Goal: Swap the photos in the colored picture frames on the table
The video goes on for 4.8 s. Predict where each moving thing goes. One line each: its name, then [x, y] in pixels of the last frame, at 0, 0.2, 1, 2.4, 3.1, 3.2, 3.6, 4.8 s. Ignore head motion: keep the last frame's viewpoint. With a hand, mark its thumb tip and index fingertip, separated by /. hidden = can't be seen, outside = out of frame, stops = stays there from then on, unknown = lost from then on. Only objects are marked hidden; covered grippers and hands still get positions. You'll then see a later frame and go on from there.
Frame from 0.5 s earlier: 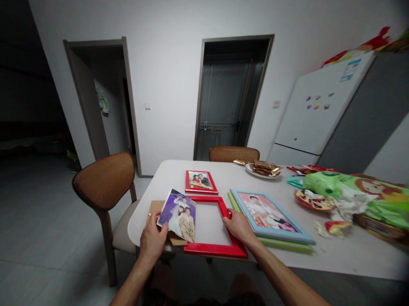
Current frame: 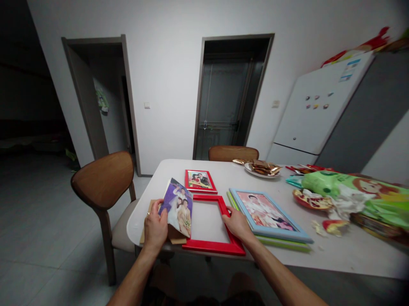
larger brown backing board: [157, 220] [157, 220] [157, 220] [157, 220] [157, 220] [157, 220] [157, 220] [205, 220]
purple wedding photo with cream back: [177, 208] [177, 216] [185, 221] [215, 215] [207, 217] [205, 219] [204, 220] hidden
left hand: [164, 209]/[164, 202] [162, 217]/[160, 210] [177, 236]/[174, 221] [195, 227]/[192, 212] [207, 246]/[207, 234] [207, 247]/[207, 234] [205, 248]/[205, 233] [206, 243]/[202, 226]
right hand: [226, 214]/[226, 207] [226, 215]/[226, 208] [196, 219]/[190, 212] unknown

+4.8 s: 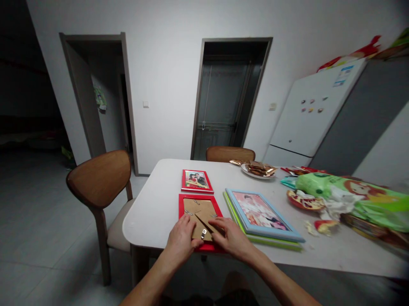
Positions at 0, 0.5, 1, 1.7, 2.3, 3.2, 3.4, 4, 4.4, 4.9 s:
larger red picture frame: [203, 221] [202, 221] [203, 220] [203, 221] [200, 222] [200, 223] [199, 224] [212, 200] [248, 194] [260, 207]
larger brown backing board: [201, 218] [201, 219] [201, 219] [202, 218] [195, 216] [197, 223] [196, 223] [211, 195] hidden hidden
purple wedding photo with cream back: hidden hidden hidden hidden hidden hidden hidden hidden [248, 192] [259, 206]
left hand: [201, 241]/[198, 225] [203, 247]/[198, 230] [204, 250]/[197, 235] [203, 250]/[197, 237] [199, 254]/[194, 230] [197, 259]/[191, 242] [196, 259]/[192, 234] [212, 218]/[211, 214] [243, 199]/[227, 179] [251, 225]/[242, 208]
right hand: [216, 233]/[209, 222] [214, 226]/[210, 220] [214, 216]/[212, 217] [207, 242]/[200, 241] [193, 219]/[186, 214] [194, 200]/[197, 203] [195, 197]/[197, 201] [213, 213]/[203, 215] [258, 201]/[256, 192] [281, 211]/[279, 201]

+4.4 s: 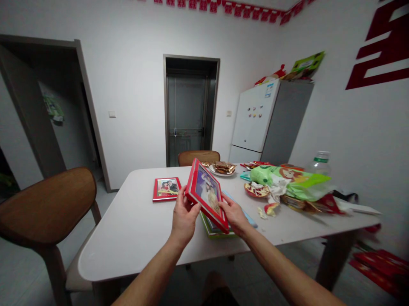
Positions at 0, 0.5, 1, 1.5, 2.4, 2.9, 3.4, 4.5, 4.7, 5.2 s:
larger red picture frame: [208, 196] [223, 205] [219, 208] [223, 209] stops
purple wedding photo with cream back: [209, 194] [223, 204] [216, 207] [223, 208] stops
smaller red picture frame: [167, 189] [167, 189] [167, 189] [168, 189] [161, 218] [156, 223] [162, 234] stops
smaller brown backing board: hidden hidden hidden hidden hidden [153, 220] [157, 233] stops
couple photo with white back: [167, 188] [167, 188] [167, 188] [168, 188] [161, 216] hidden hidden hidden hidden hidden
left hand: [199, 203]/[186, 186] [215, 225]/[208, 210] [199, 226]/[189, 209] [156, 226]/[154, 213] [165, 241]/[169, 218] [139, 234]/[132, 224] [147, 260]/[141, 242] [158, 269]/[156, 260] stops
right hand: [218, 200]/[217, 192] [239, 205]/[237, 197] [218, 201]/[215, 193] [168, 205]/[165, 197] [185, 219]/[181, 207] [159, 235]/[160, 221] [167, 247]/[161, 234] [151, 226]/[151, 229] [155, 220]/[156, 221] [158, 219]/[155, 216]

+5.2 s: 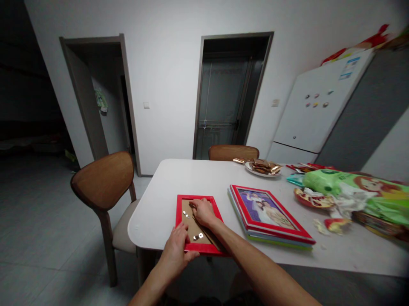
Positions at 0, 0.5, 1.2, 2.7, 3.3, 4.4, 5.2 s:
smaller brown backing board: [197, 221] [199, 220] [198, 219] [156, 222] stops
couple photo with white back: hidden hidden hidden [203, 214] [174, 213] [178, 206] [205, 217]
left hand: [197, 255]/[192, 246] [196, 250]/[192, 229] [196, 252]/[193, 239] [200, 232]/[197, 213] [163, 218]/[160, 207] [178, 227]/[185, 209] [187, 228]/[186, 214]
right hand: [193, 207]/[189, 204] [215, 216]/[210, 217] [204, 229]/[205, 223] [220, 215]/[222, 199] [222, 216]/[221, 206] [187, 202]/[192, 191] [217, 214]/[210, 206]

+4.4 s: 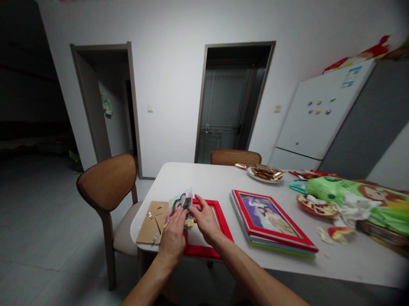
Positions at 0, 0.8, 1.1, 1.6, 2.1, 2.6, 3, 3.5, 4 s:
couple photo with white back: [181, 208] [207, 221] [207, 221] [206, 222] [206, 221] [205, 220] [204, 222] stops
left hand: [181, 229]/[187, 211] [189, 231]/[188, 217] [196, 242]/[194, 226] [197, 247]/[196, 231] [196, 245]/[196, 231] [195, 246]/[195, 229] [196, 245]/[199, 234] [196, 242]/[201, 239] [197, 238]/[201, 239]
right hand: [190, 205]/[194, 194] [218, 219]/[212, 210] [220, 216]/[214, 211] [216, 214]/[216, 211] [215, 216]/[216, 211] [216, 215]/[212, 209] [215, 217]/[217, 215] [215, 221]/[213, 217] [212, 234]/[212, 230]

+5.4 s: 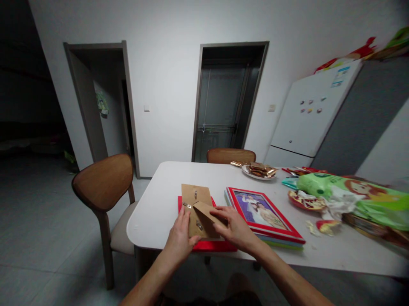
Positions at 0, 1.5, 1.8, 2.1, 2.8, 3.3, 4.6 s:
smaller brown backing board: [199, 211] [199, 220] [199, 220] [199, 219] [198, 217] [200, 217] [199, 224]
left hand: [196, 236]/[189, 210] [192, 249]/[192, 231] [191, 249]/[192, 230] [192, 249]/[192, 231] [190, 250]/[191, 229] [190, 251]/[192, 228] [188, 254]/[189, 232]
right hand: [216, 224]/[209, 212] [212, 220]/[212, 225] [209, 225]/[205, 223] [196, 241]/[193, 239] [192, 221]/[187, 218] [190, 218]/[183, 217] [193, 200]/[201, 198]

